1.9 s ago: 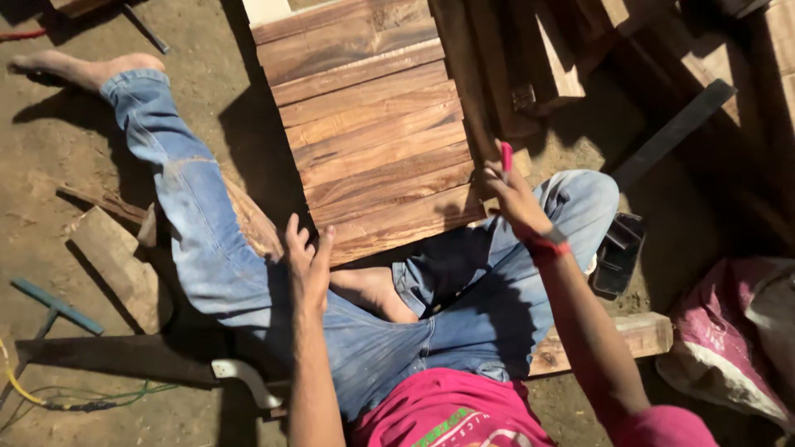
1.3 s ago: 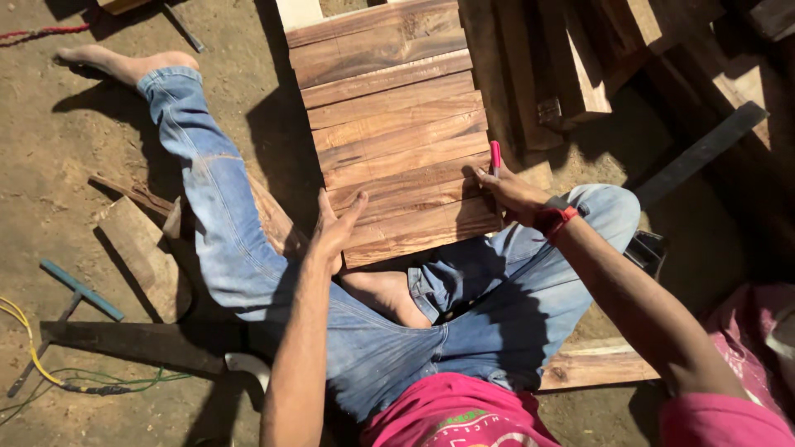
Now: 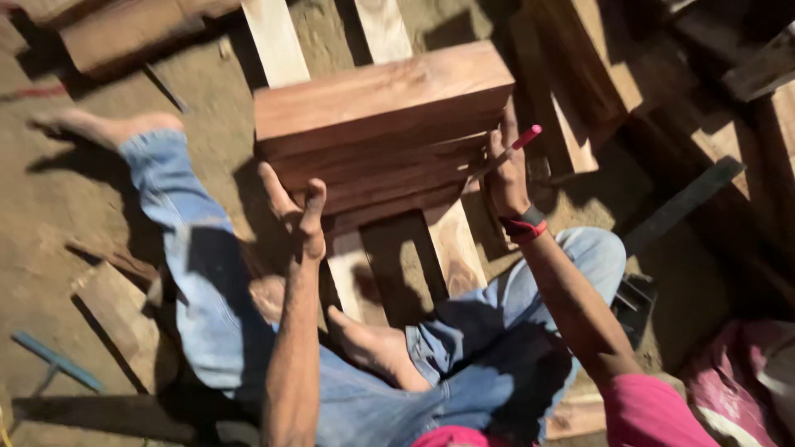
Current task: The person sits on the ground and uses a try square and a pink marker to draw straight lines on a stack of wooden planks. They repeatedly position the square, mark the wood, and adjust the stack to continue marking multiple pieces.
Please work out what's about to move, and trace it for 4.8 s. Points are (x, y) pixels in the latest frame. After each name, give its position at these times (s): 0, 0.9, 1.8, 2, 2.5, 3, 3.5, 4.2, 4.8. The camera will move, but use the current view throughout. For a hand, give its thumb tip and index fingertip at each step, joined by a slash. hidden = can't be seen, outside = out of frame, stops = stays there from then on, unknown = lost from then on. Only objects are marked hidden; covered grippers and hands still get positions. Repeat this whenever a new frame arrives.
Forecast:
pink-capped marker pen: (507, 154) (473, 283) (343, 298) (343, 296) (334, 301) (333, 291) (333, 287) (228, 255) (327, 158)
metal try square: (665, 220) (665, 220) (665, 220) (695, 242) (433, 150) (372, 141) stops
reddish-brown wooden plank: (383, 96) (400, 171) stops
stack of wooden planks: (385, 168) (397, 215) stops
left hand: (319, 184)/(262, 164) (405, 302)/(386, 274) (353, 311)/(348, 299) (352, 307)/(348, 292) (343, 306)/(338, 293) (346, 302)/(339, 291) (347, 303)/(340, 290) (259, 218)/(253, 205) (340, 143)/(344, 142)
right hand: (494, 132)/(503, 94) (464, 252)/(482, 218) (610, 290)/(626, 264) (636, 296)/(658, 276) (483, 246)/(486, 212) (429, 226)/(410, 192) (429, 225)/(409, 190) (427, 228)/(406, 192) (433, 228)/(402, 196)

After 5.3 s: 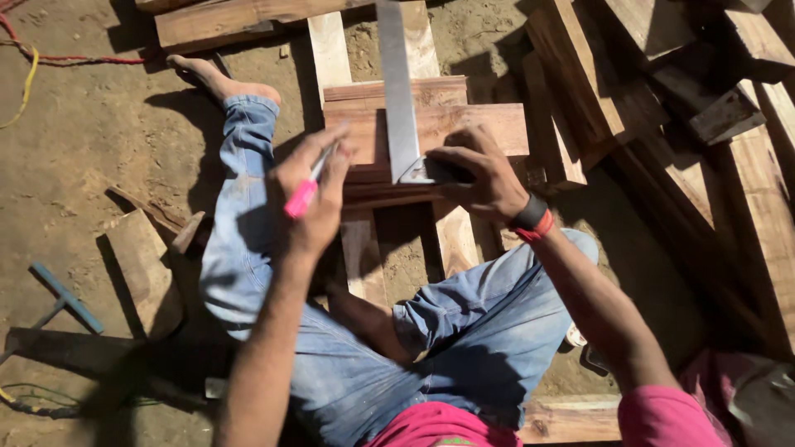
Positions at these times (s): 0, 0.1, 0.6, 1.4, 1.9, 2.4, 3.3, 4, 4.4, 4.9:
pink-capped marker pen: (314, 178) (354, 206) (447, 251) (291, 265) (299, 263) (320, 210) (360, 104) (349, 112) (360, 173) (437, 257)
metal try square: (400, 119) (427, 106) (438, 164) (401, 126) (400, 128) (400, 125) (398, 122) (398, 121) (397, 119) (459, 144)
left hand: (352, 153)/(356, 138) (392, 189)/(391, 165) (456, 258)/(455, 220) (307, 242)/(295, 220) (319, 243)/(305, 223) (323, 191)/(335, 164) (374, 108)/(367, 128) (367, 105)/(369, 104) (372, 168)/(369, 172) (472, 255)/(455, 211)
right hand: (442, 189)/(435, 149) (452, 193)/(452, 149) (451, 254)/(452, 204) (442, 190)/(427, 153) (440, 189)/(428, 155) (441, 189)/(424, 155) (438, 191)/(423, 154) (440, 190)/(423, 156) (443, 190)/(425, 155) (480, 247)/(469, 202)

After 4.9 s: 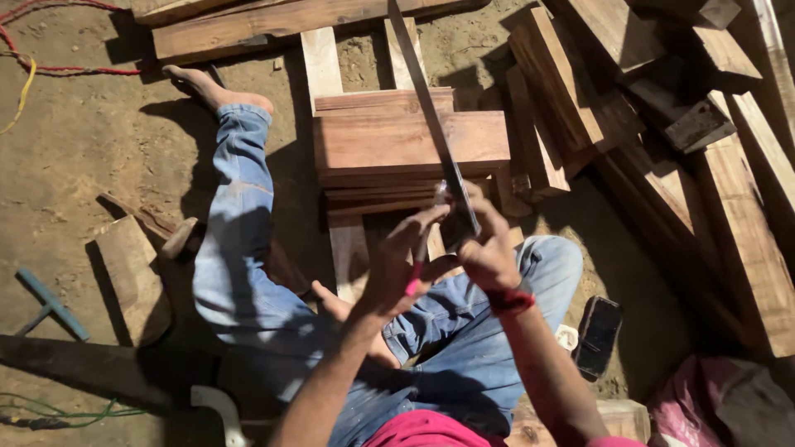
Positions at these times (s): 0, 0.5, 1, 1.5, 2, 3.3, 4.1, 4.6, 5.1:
pink-capped marker pen: (420, 258) (463, 246) (471, 248) (452, 265) (453, 266) (469, 133) (477, 172) (482, 193) (344, 138)
metal try square: (441, 149) (483, 212) (418, 120) (423, 128) (423, 133) (423, 130) (423, 130) (426, 132) (236, 211)
left hand: (453, 256)/(437, 213) (457, 330)/(462, 278) (390, 207)/(402, 165) (384, 206)/(404, 167) (385, 208)/(404, 170) (387, 205)/(403, 170) (388, 206)/(406, 170) (390, 204)/(407, 167) (297, 276)/(274, 251)
right hand: (461, 248)/(451, 204) (464, 234)/(461, 217) (455, 265)/(453, 257) (439, 280)/(436, 270) (440, 281)/(437, 272) (461, 131)/(453, 115) (463, 168)/(455, 155) (464, 195)/(464, 185) (379, 159)/(350, 114)

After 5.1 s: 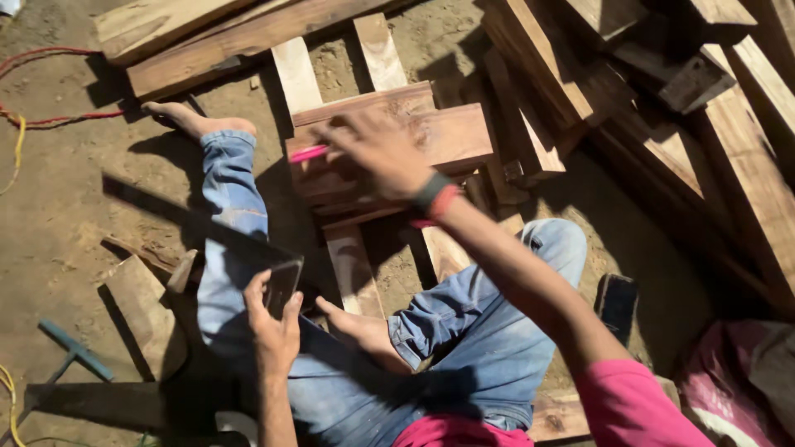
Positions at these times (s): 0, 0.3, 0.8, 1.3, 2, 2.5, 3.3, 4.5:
pink-capped marker pen: (323, 150) (294, 113) (509, 89) (544, 158) (521, 218) (520, 220) (520, 219) (478, 155)
metal try square: (230, 238) (240, 258) (237, 250) (405, 127) (416, 131) stops
reddish-brown wooden plank: (391, 151) (373, 131) (392, 144) (391, 153) stops
left hand: (299, 293)/(273, 272) (302, 303)/(274, 287) (291, 295)/(258, 283) (396, 217)/(398, 177) (399, 217)/(405, 173) (398, 216)/(404, 175) (397, 215)/(406, 174) (398, 210)/(408, 173)
right hand: (363, 165)/(325, 126) (325, 152)/(297, 80) (476, 147)/(477, 75) (512, 173)/(511, 141) (510, 215)/(501, 201) (509, 215)/(501, 202) (512, 215)/(503, 202) (461, 158)/(456, 141)

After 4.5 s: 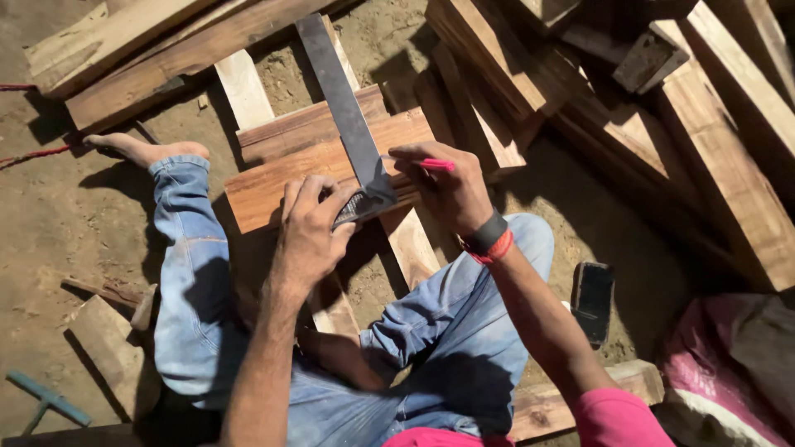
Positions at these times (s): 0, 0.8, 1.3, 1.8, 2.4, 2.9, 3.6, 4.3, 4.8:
pink-capped marker pen: (422, 163) (428, 169) (402, 233) (373, 277) (235, 236) (228, 229) (233, 231) (180, 231) (290, 146)
metal try square: (356, 139) (356, 139) (367, 199) (383, 220) (360, 111) (318, 139) (321, 150) stops
left hand: (350, 225)/(355, 186) (353, 226)/(354, 187) (396, 286)/(365, 251) (381, 275)/(390, 260) (257, 215)/(253, 206) (252, 209)/(247, 195) (256, 211)/(250, 196) (173, 206)/(204, 183) (300, 132)/(298, 133)
right hand: (406, 167)/(397, 151) (409, 177)/(399, 164) (393, 294)/(404, 238) (380, 322)/(384, 297) (389, 200)/(390, 160) (367, 215)/(349, 177) (369, 216)/(351, 180) stops

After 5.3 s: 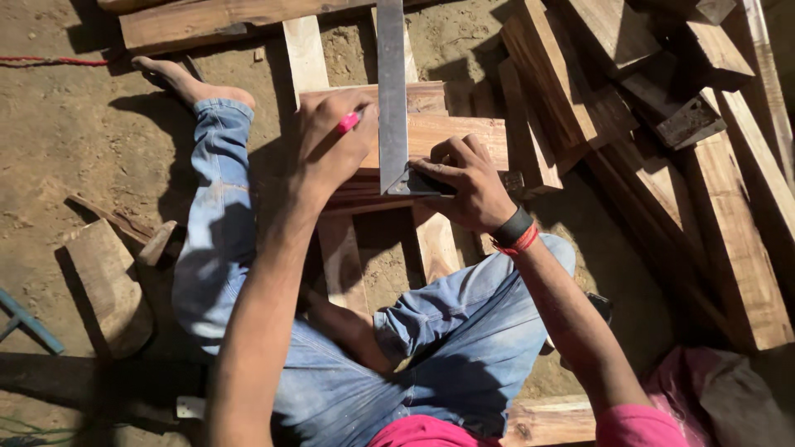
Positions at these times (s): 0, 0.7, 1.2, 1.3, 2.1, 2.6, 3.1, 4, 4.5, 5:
pink-capped marker pen: (354, 118) (337, 140) (355, 161) (357, 190) (346, 301) (278, 322) (341, 247) (228, 244) (238, 282) (253, 285)
metal try square: (393, 125) (408, 124) (570, 209) (557, 223) (557, 220) (566, 220) (539, 215) (410, 140) (372, 139) (371, 142)
reddish-brown wooden plank: (409, 143) (401, 142) (412, 150) (415, 163) (402, 229) (301, 234) (378, 147) (592, 54) stops
left hand: (369, 108)/(373, 116) (368, 149)/(361, 113) (371, 200)/(370, 132) (386, 228)/(367, 163) (375, 289)/(356, 273) (315, 298)/(291, 273) (382, 231)/(362, 233) (243, 215)/(237, 203) (255, 255)/(245, 244) (270, 261)/(261, 251)
right hand: (426, 201)/(412, 160) (437, 199)/(434, 160) (570, 276)/(565, 251) (563, 281)/(557, 257) (563, 277)/(553, 253) (567, 298)/(561, 255) (546, 284)/(539, 256) (431, 217)/(433, 184) (403, 208)/(397, 174) (404, 206)/(394, 174)

